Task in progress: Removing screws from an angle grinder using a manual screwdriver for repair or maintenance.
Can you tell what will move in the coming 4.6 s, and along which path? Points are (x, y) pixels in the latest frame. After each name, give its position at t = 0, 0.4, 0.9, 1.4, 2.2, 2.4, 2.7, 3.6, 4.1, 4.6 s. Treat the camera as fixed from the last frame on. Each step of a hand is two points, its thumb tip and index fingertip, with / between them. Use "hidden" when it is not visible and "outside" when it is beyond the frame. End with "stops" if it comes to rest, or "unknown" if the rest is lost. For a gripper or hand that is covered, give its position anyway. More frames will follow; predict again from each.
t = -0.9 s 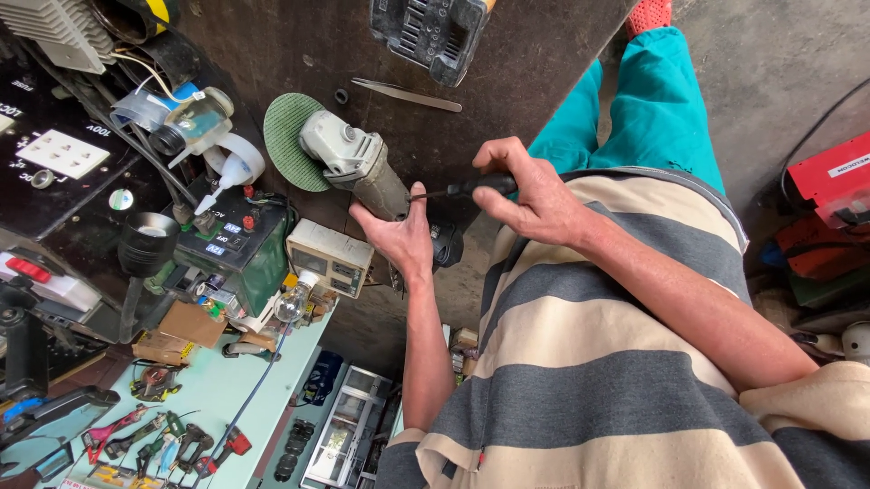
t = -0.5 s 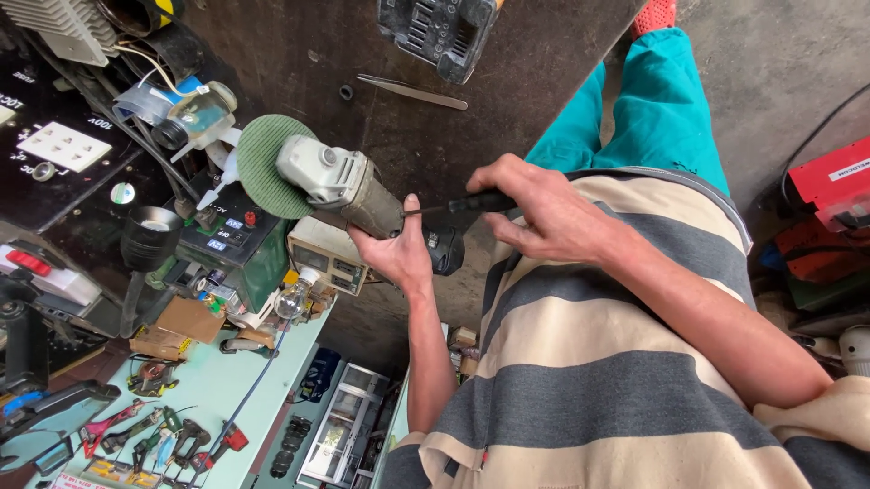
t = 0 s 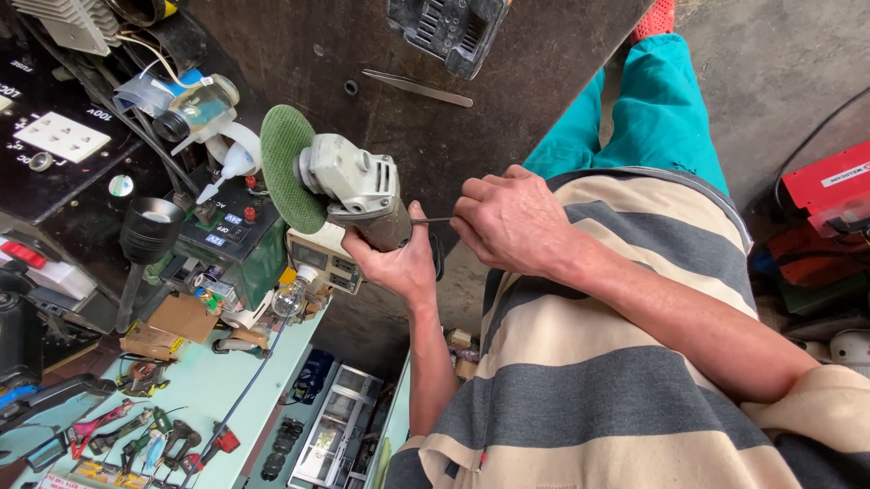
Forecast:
black-handled screwdriver: (478, 216) (478, 209) (472, 196) (463, 196) (462, 210) (465, 211) (462, 215) (466, 206) (464, 200) hidden
left hand: (412, 204)/(354, 210) (412, 206)/(354, 215) (410, 202)/(354, 210) (413, 198)/(358, 202) (411, 212)/(358, 208) (412, 207)/(355, 207) (408, 203)/(351, 207) (408, 210)/(352, 213) (407, 214)/(351, 215) (417, 219)/(378, 207)
right hand: (455, 221)/(475, 225) (442, 219)/(450, 217) (421, 211)/(441, 214) (413, 210)/(424, 214) (410, 221)/(415, 217) (420, 219)/(436, 226) (419, 221)/(438, 228) (416, 224)/(423, 222) (412, 219)/(419, 220) (403, 235)/(400, 199)

